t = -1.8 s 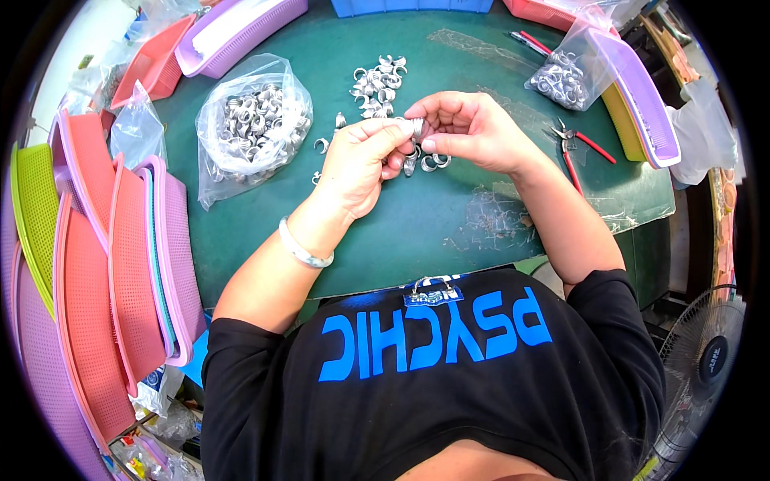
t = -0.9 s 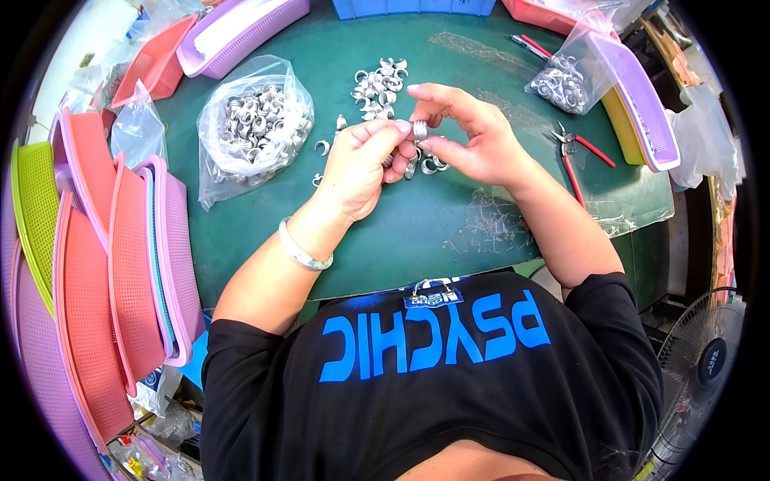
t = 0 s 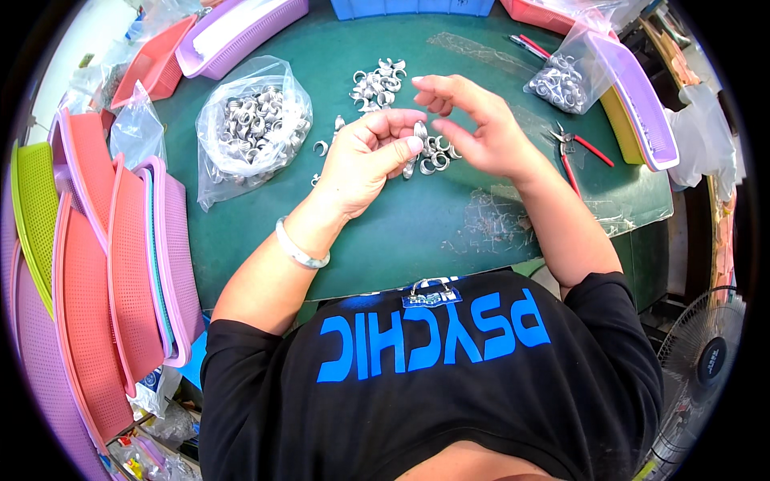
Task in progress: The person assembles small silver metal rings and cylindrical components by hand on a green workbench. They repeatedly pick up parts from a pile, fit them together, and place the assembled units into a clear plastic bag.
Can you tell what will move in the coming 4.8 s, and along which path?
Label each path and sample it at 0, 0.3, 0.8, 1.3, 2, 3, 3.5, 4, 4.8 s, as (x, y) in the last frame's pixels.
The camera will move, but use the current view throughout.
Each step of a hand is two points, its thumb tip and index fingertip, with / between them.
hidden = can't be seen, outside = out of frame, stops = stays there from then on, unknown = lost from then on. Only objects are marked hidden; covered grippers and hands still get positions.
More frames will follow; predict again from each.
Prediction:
silver metal ring: (420, 130) (397, 128) hidden hidden hidden hidden hidden hidden hidden
silver metal ring: hidden hidden (445, 126) (409, 126) (412, 130) (419, 128) (418, 128) (415, 126) hidden
left hand: (419, 140)/(423, 122) (397, 134)/(404, 114) (408, 134)/(414, 137) (409, 127)/(415, 134) (409, 132)/(412, 127) (414, 134)/(421, 136) (416, 133)/(420, 132) (414, 137)/(414, 121) (417, 134)/(416, 139)
right hand: (441, 123)/(420, 83) (463, 131)/(454, 118) (455, 141)/(451, 123) (422, 143)/(423, 128) (420, 144)/(417, 115) (426, 143)/(420, 118) (428, 140)/(418, 110) (440, 122)/(427, 92) (445, 132)/(447, 128)

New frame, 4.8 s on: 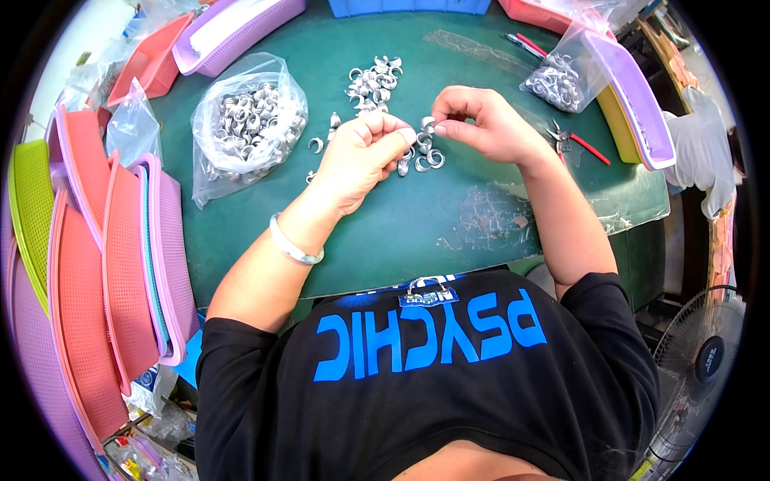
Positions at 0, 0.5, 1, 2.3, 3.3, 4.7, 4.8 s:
silver metal ring: (428, 124) (401, 125) (404, 132) (371, 145) hidden hidden hidden
left hand: (412, 131)/(411, 136) (415, 139)/(410, 122) (405, 144)/(406, 121) (374, 117)/(388, 110) (413, 134)/(418, 140) (416, 138)/(415, 124) (415, 138)/(416, 120)
right hand: (441, 130)/(443, 125) (424, 130)/(419, 120) (419, 138)/(409, 114) (445, 139)/(428, 129) (433, 127)/(425, 121) (432, 140)/(413, 102) (431, 135)/(415, 85)

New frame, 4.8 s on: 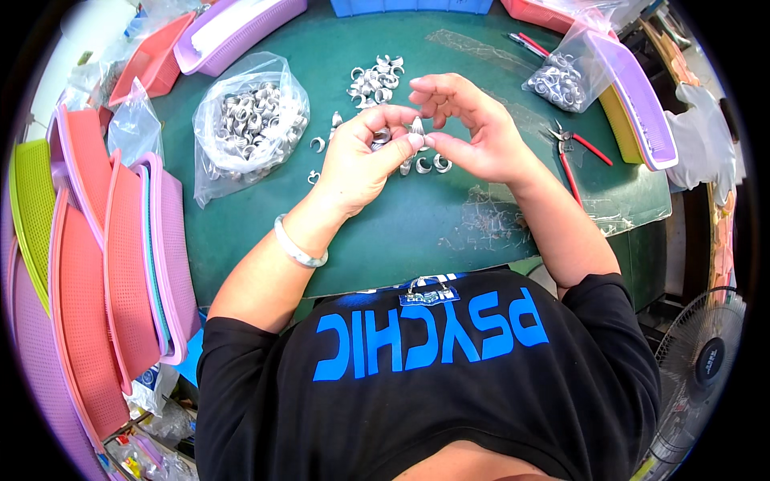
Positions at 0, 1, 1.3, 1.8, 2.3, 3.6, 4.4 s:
silver metal ring: hidden hidden hidden hidden (433, 117) (414, 123) (394, 121)
left hand: (418, 138)/(418, 120) (263, 89)/(258, 91) (291, 79)/(289, 74) (360, 105)/(357, 100) (391, 125)/(394, 123) (408, 132)/(417, 129) (398, 134)/(401, 108)
right hand: (433, 135)/(417, 85) (657, 85)/(665, 75) (620, 88)/(622, 72) (446, 160)/(446, 149) (437, 113)/(431, 111) (425, 134)/(414, 96) (447, 129)/(432, 116)

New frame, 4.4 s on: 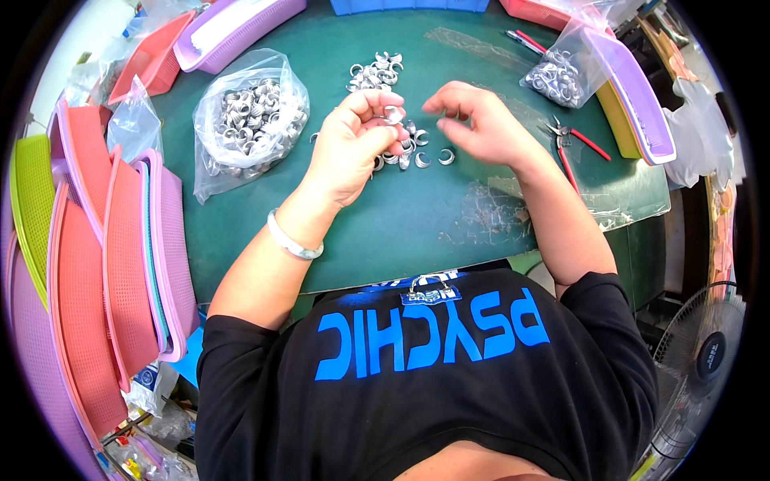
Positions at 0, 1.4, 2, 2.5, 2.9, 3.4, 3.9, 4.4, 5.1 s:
left hand: (398, 128)/(400, 103) (406, 121)/(414, 128) (401, 124)/(412, 129) (403, 121)/(412, 127) (405, 124)/(416, 128) (413, 134)/(417, 128) (413, 130)/(419, 124) (403, 123)/(417, 120) (403, 122)/(420, 124)
right hand: (446, 124)/(431, 111) (418, 132)/(427, 113) (417, 133)/(431, 117) (419, 132)/(427, 115) (423, 132)/(418, 115) (425, 135)/(421, 114) (427, 132)/(420, 103) stops

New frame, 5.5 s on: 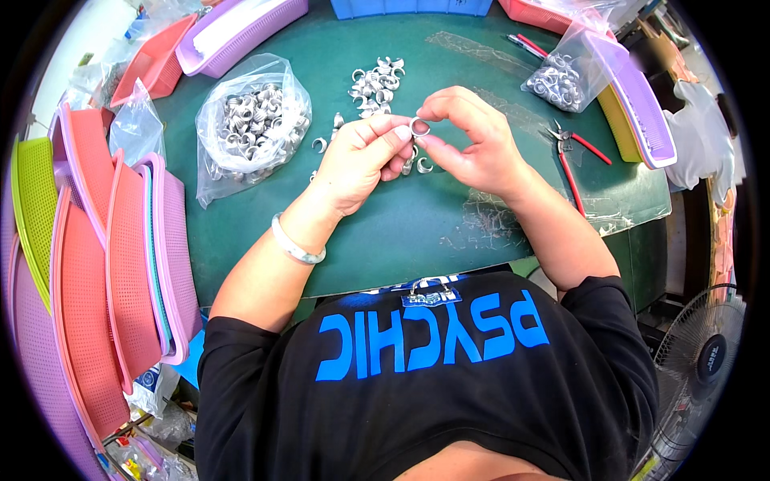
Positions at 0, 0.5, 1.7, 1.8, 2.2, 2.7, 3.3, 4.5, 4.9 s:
silver metal ring: (420, 126) (574, 23) hidden hidden hidden hidden hidden hidden hidden
silver metal ring: (447, 163) (447, 163) (447, 163) (447, 163) (446, 161) (397, 112) (405, 115) (403, 121) (393, 114)
left hand: (406, 129)/(424, 129) (316, 87)/(324, 85) (262, 85)/(260, 81) (272, 84)/(270, 80) (354, 104)/(353, 99) (398, 126)/(398, 106) (392, 124)/(405, 108) (401, 127)/(400, 94) (389, 122)/(391, 90)
right hand: (427, 135)/(431, 118) (576, 34)/(582, 23) (570, 19)/(566, 8) (523, 71)/(516, 52) (457, 162)/(448, 149) (413, 113)/(405, 120) (417, 125)/(406, 119) (418, 132)/(409, 104) (429, 118)/(418, 97)

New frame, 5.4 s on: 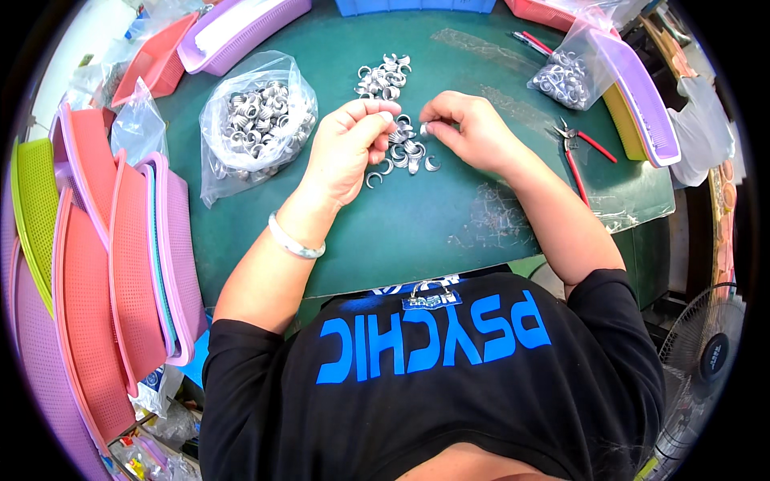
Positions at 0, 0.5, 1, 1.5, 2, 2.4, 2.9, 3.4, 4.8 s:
silver metal ring: (425, 129) (415, 122) (418, 125) (416, 128) (406, 117) (380, 122) hidden hidden hidden
silver metal ring: hidden hidden hidden hidden hidden hidden (419, 154) (421, 153) (418, 123)
left hand: (388, 114)/(398, 113) (423, 136)/(420, 126) (419, 143)/(421, 112) (412, 128)/(414, 100) (400, 118)/(409, 93) (373, 112)/(387, 101) (389, 121)/(397, 114) (395, 125)/(402, 119) (417, 140)/(418, 129)
right hand: (433, 130)/(427, 119) (432, 124)/(421, 96) (429, 132)/(416, 94) (427, 138)/(420, 90) (442, 117)/(426, 100) (435, 144)/(425, 136) (435, 139)/(430, 135) (430, 148)/(423, 142) (429, 133)/(419, 118)

